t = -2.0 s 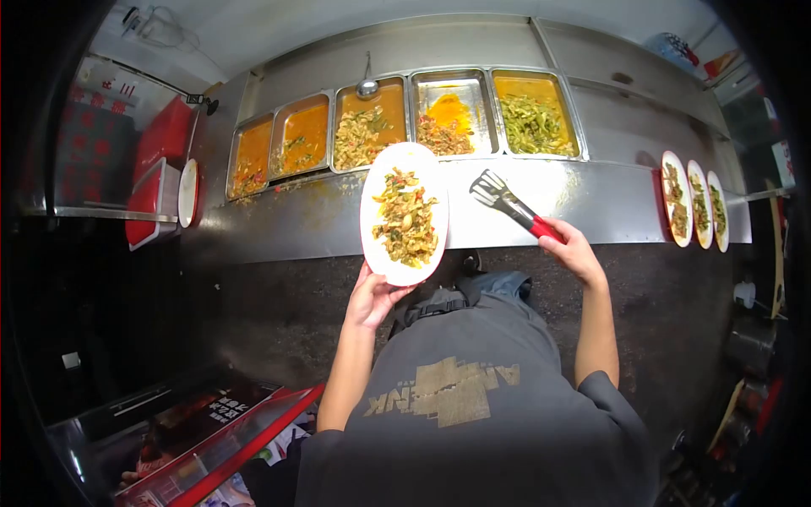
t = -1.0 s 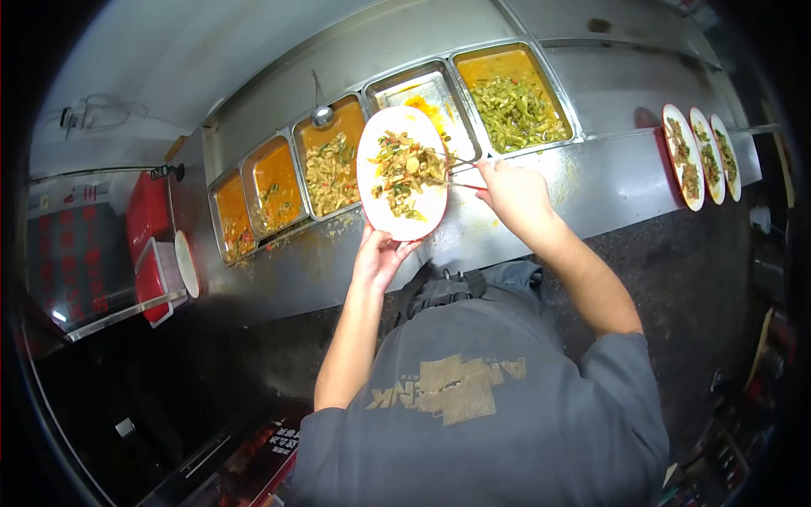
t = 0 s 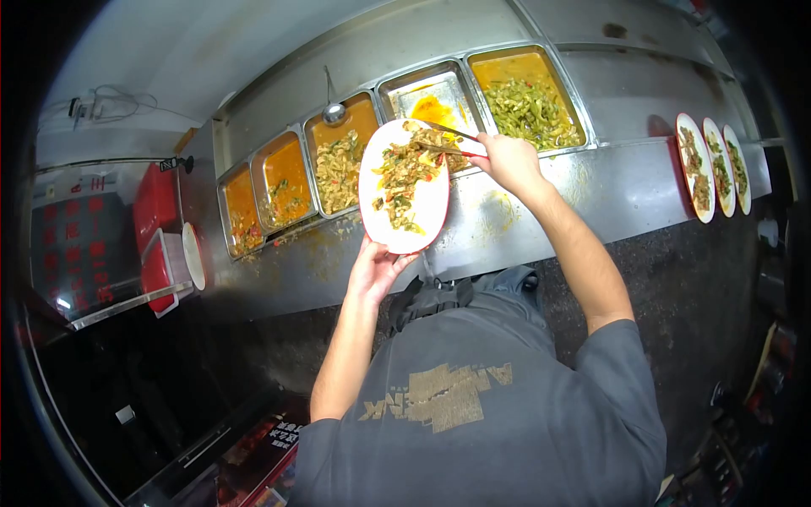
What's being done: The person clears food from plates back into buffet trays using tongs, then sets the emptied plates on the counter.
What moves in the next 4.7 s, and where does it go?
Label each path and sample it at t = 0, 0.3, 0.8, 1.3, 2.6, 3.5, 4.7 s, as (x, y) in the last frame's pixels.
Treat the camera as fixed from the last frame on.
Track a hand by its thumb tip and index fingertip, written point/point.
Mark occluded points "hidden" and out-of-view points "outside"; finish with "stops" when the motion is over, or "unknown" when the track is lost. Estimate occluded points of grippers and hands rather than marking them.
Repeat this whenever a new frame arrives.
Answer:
white oval plate with red rim: (404, 186) (412, 190) (407, 187) (409, 195) (411, 200) (413, 200) (396, 197)
metal tongs with red handles: (456, 142) (462, 133) (470, 168) (460, 139) (449, 143) (455, 127) (464, 148)
portion of stir-fried meat and peppers: (408, 175) (415, 177) (413, 173) (407, 185) (413, 188) (414, 188) (394, 201)
left hand: (387, 243)/(383, 219) (392, 247)/(389, 222) (394, 245)/(387, 218) (392, 253)/(387, 226) (394, 262)/(386, 233) (395, 262)/(388, 232) (380, 259)/(370, 229)
right hand: (474, 162)/(482, 142) (475, 151)/(485, 133) (496, 190)/(497, 161) (485, 162)/(490, 137) (466, 162)/(468, 136) (467, 143)/(474, 118) (491, 162)/(487, 136)

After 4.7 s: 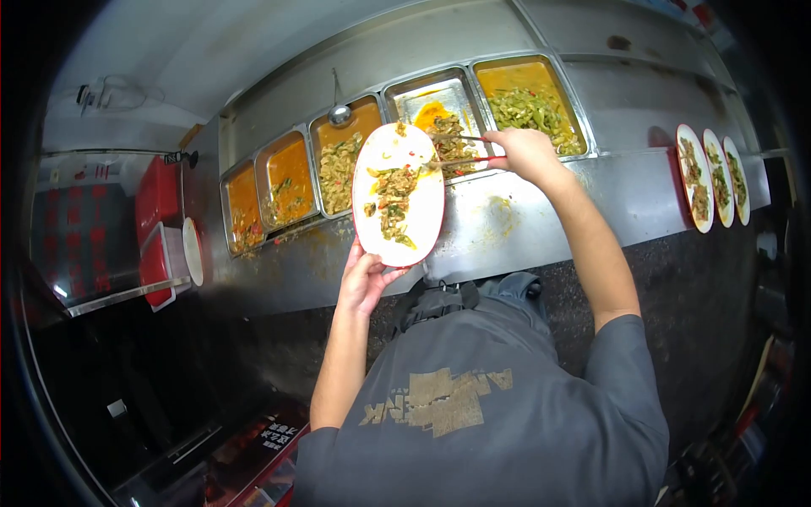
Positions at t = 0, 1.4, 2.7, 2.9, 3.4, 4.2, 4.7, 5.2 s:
white oval plate with red rim: (398, 195) (407, 191) (414, 184) (412, 183) (405, 191) (407, 201) stops
metal tongs with red handles: (466, 150) (451, 202) (449, 188) (455, 182) (467, 162) (461, 146) (451, 134) (437, 155)
portion of stir-fried meat and peppers: (395, 199) (404, 195) (411, 157) (411, 156) (410, 157) (414, 157) (406, 163) (406, 151)
left hand: (379, 256)/(371, 226) (385, 247)/(381, 221) (390, 239)/(386, 212) (389, 239)/(385, 211) (382, 250)/(378, 222) (389, 264)/(378, 230) stops
right hand: (492, 164)/(490, 138) (485, 222)/(474, 183) (480, 206)/(470, 170) (479, 202)/(473, 167) (497, 182)/(493, 151) (481, 161)/(488, 138) (471, 158)/(477, 133) (463, 177)/(467, 148)

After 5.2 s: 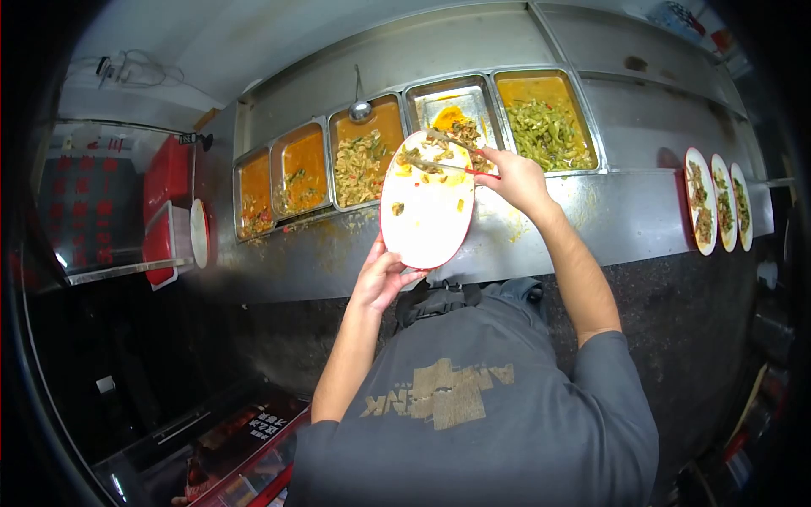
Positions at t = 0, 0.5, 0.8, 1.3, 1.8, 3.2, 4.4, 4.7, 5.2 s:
metal tongs with red handles: (456, 158) (457, 197) (468, 162) (478, 160) (486, 146) (477, 152) (485, 158) (489, 139) (487, 141)
portion of stir-fried meat and peppers: (427, 152) (444, 143) (448, 144) (449, 140) (456, 137) (466, 137) (470, 143) stops
right hand: (479, 181)/(485, 154) (479, 216)/(476, 184) (483, 184)/(489, 154) (501, 185)/(505, 156) (503, 167)/(511, 145) (494, 170)/(496, 145) (504, 176)/(509, 154) (504, 161)/(511, 137) (500, 158)/(508, 139)

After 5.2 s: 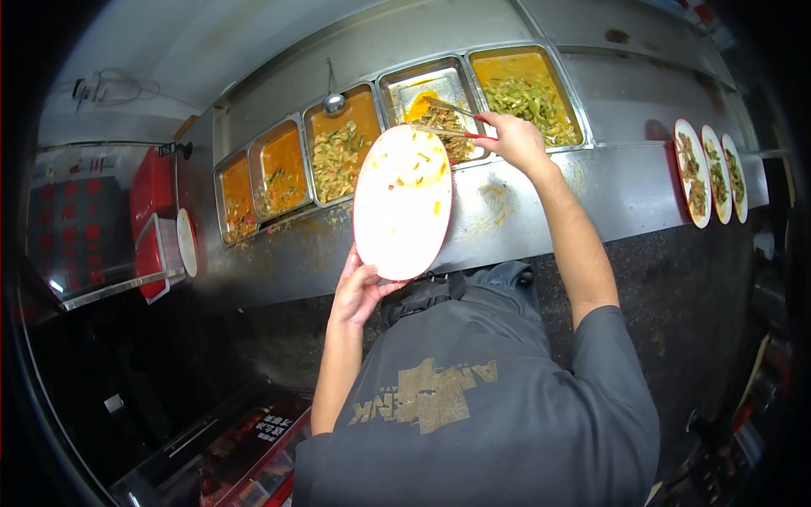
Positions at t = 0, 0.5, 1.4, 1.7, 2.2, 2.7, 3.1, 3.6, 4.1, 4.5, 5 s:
metal tongs with red handles: (461, 123) (468, 130) (479, 184) (471, 154) (474, 126) (452, 137) (441, 210) (463, 152) (472, 140) (466, 137) (438, 138)
right hand: (476, 140)/(484, 119) (487, 150)/(488, 125) (510, 193)/(494, 157) (497, 167)/(484, 143) (499, 142)/(487, 109) (481, 157)/(477, 123) (471, 228)/(464, 191) (490, 178)/(490, 144) (497, 167)/(500, 133) (489, 161)/(491, 135) (465, 157)/(465, 131)

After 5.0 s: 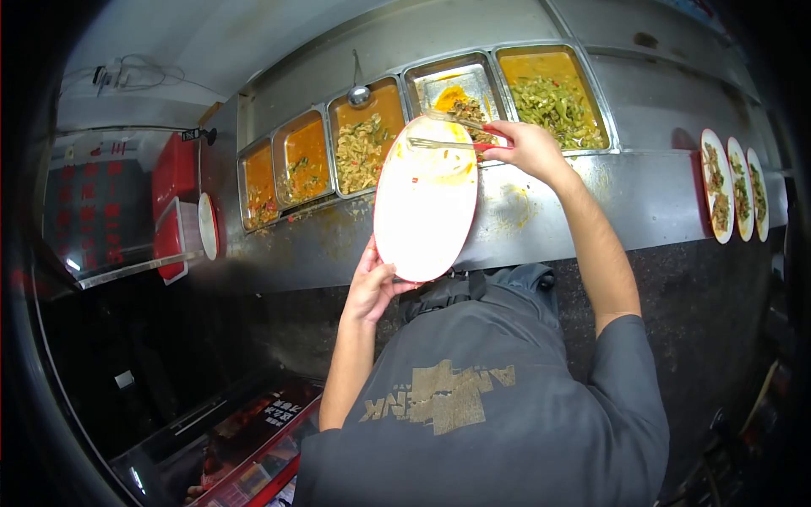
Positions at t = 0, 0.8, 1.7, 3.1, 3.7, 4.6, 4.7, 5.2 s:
white oval plate with red rim: (426, 198) (428, 191) (428, 195) (303, 251) (228, 258) (234, 210) stops
metal tongs with red handles: (461, 134) (497, 117) (500, 137) (381, 207) (373, 326) (283, 321) (277, 318) (290, 325)
left hand: (397, 266)/(387, 229) (399, 254)/(390, 219) (400, 255)/(393, 223) (268, 305)/(275, 280) (221, 294)/(222, 281) (226, 248)/(229, 245) (221, 251)/(223, 250) (211, 262)/(213, 266)
right hand: (489, 155)/(490, 128) (516, 141)/(523, 116) (523, 159)/(526, 135) (392, 244)/(403, 223) (371, 351)/(382, 341) (286, 340)/(285, 336) (280, 338)/(279, 334) (292, 346)/(291, 339)

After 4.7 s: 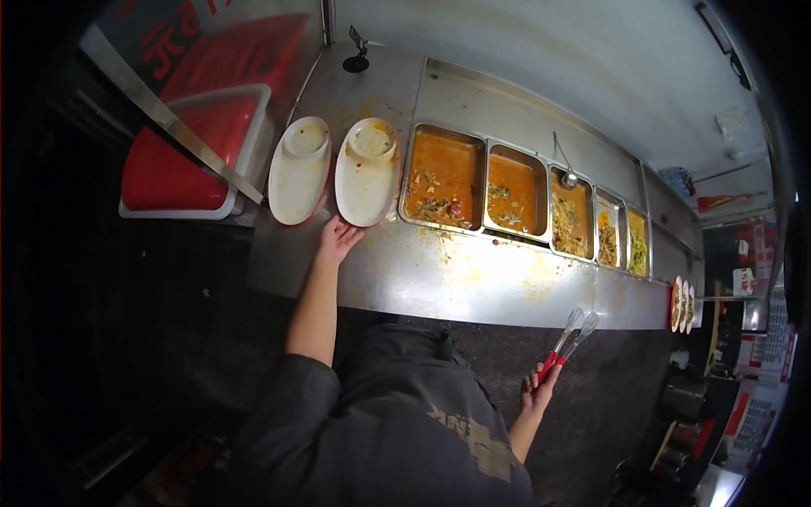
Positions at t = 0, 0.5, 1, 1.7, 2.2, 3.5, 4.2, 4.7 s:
metal tongs with red handles: (566, 346) (566, 354) (575, 367) (600, 400) (613, 407) (646, 407) (668, 399) (682, 380)
left hand: (340, 220)/(344, 221) (297, 226)/(299, 234) (267, 321)/(271, 321) (365, 364)/(358, 365) (472, 362)/(458, 360) (646, 326)/(640, 325) (690, 335)/(688, 337) (685, 334)/(681, 333)
right hand: (564, 367)/(544, 366) (564, 376)/(548, 371) (571, 380)/(557, 377) (595, 410)/(591, 402) (610, 415)/(606, 407) (647, 407)/(646, 402) (669, 398)/(666, 395) (683, 380)/(680, 379)

